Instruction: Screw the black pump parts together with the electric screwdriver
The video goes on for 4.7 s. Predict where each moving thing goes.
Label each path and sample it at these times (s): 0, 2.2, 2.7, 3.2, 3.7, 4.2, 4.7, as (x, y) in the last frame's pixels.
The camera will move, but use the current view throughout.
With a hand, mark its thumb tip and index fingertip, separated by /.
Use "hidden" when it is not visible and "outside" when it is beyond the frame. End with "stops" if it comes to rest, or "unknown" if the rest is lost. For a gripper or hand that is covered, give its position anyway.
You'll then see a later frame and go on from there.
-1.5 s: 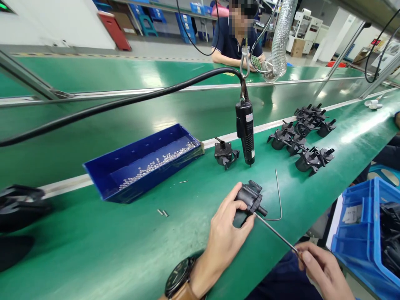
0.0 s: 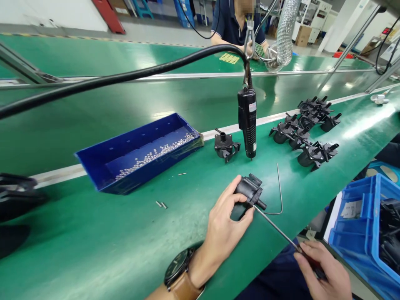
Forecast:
red-handled manual screwdriver: (292, 244) hidden hidden hidden (292, 238) (290, 237) (290, 233)

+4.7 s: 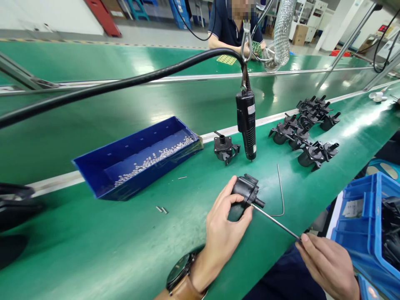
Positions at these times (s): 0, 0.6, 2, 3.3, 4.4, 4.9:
right hand: (303, 248)/(296, 239) (299, 248)/(297, 250) unknown

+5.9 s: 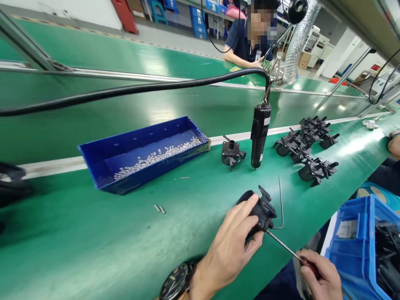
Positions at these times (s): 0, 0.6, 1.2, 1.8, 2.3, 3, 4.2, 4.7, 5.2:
black pump assembly: (261, 210) (264, 212) (257, 207) (255, 207) (250, 199) (244, 196) (247, 199) stops
red-handled manual screwdriver: (296, 257) (293, 262) (295, 256) (297, 249) (296, 202) (277, 174) hidden hidden hidden
black electric screwdriver: (260, 134) (260, 134) (260, 134) (260, 134) (260, 134) (258, 137) hidden (246, 149) (246, 162)
left hand: (254, 228)/(260, 219) (258, 232)/(263, 226) (253, 224)/(261, 211) (253, 222)/(255, 216) (247, 207)/(240, 204) (241, 195)/(238, 194) (249, 199)/(236, 200) stops
right hand: (300, 268)/(299, 258) (302, 265)/(290, 283) (297, 268)/(297, 259) (300, 259)/(303, 251) (300, 213)/(299, 206) (256, 126)/(248, 131) (319, 119)/(244, 123) (294, 124)/(231, 139) (294, 136)/(236, 151)

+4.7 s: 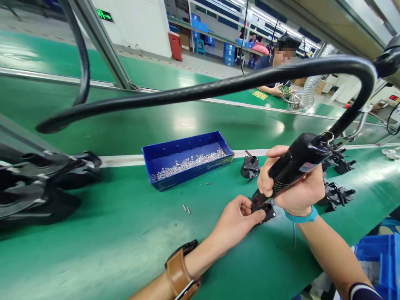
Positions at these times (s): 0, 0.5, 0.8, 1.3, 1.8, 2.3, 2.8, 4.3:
black electric screwdriver: (291, 167) (291, 175) (288, 175) (285, 169) (288, 169) (284, 169) (286, 166) (285, 161)
right hand: (318, 150)/(270, 157) (318, 160)/(272, 166) (321, 171)/(267, 185) (322, 161)/(273, 174) (324, 161)/(274, 178) (323, 161)/(273, 177) (325, 158)/(273, 174) (320, 149)/(269, 164)

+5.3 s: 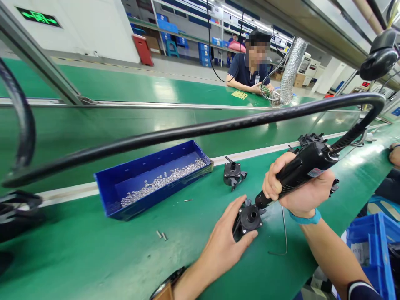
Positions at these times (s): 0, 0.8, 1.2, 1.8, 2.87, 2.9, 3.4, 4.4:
black pump assembly: (249, 220) (249, 221) (250, 226) (260, 239) (270, 234) (270, 235) (271, 234) (258, 231)
black electric screwdriver: (298, 170) (292, 167) (293, 168) (298, 191) (307, 171) (307, 172) (306, 171) (292, 188)
left hand: (252, 231)/(246, 198) (254, 231)/(250, 205) (257, 235)/(250, 208) (261, 255)/(256, 232) (270, 256)/(258, 208) (270, 256)/(258, 208) (272, 256)/(263, 219) (266, 235)/(249, 227)
right hand: (327, 161)/(280, 173) (320, 155)/(273, 177) (318, 157)/(270, 180) (336, 185)/(276, 198) (326, 160)/(314, 157) (327, 160)/(315, 156) (326, 161)/(315, 157) (325, 174)/(270, 188)

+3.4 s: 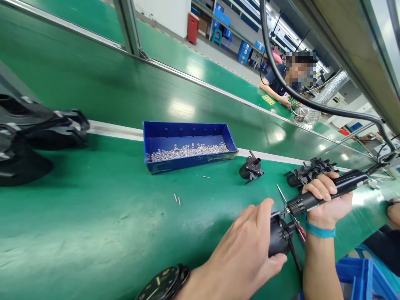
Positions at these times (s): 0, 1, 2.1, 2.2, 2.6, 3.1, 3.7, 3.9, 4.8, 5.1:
black pump assembly: (280, 236) (263, 229) (264, 228) stops
black electric screwdriver: (327, 190) (326, 196) (323, 194) (325, 193) (326, 194) (326, 194) (327, 194) (329, 196) (343, 195) (302, 177)
left hand: (276, 257)/(276, 218) (271, 236)/(255, 223) (269, 235)/(257, 223) (270, 236)/(257, 223) (271, 237)/(258, 224) (271, 237)/(258, 223) (271, 238)/(257, 224) (271, 237)/(257, 224) (271, 237)/(255, 221) (270, 235)/(255, 220)
right hand: (352, 187)/(340, 180) (367, 194)/(313, 189) (359, 193)/(308, 193) (361, 194)/(308, 194) (362, 197)/(306, 192) (364, 197)/(310, 193) (366, 196)/(314, 191) (369, 195)/(311, 194) (386, 193)/(329, 185) (332, 170)/(299, 169)

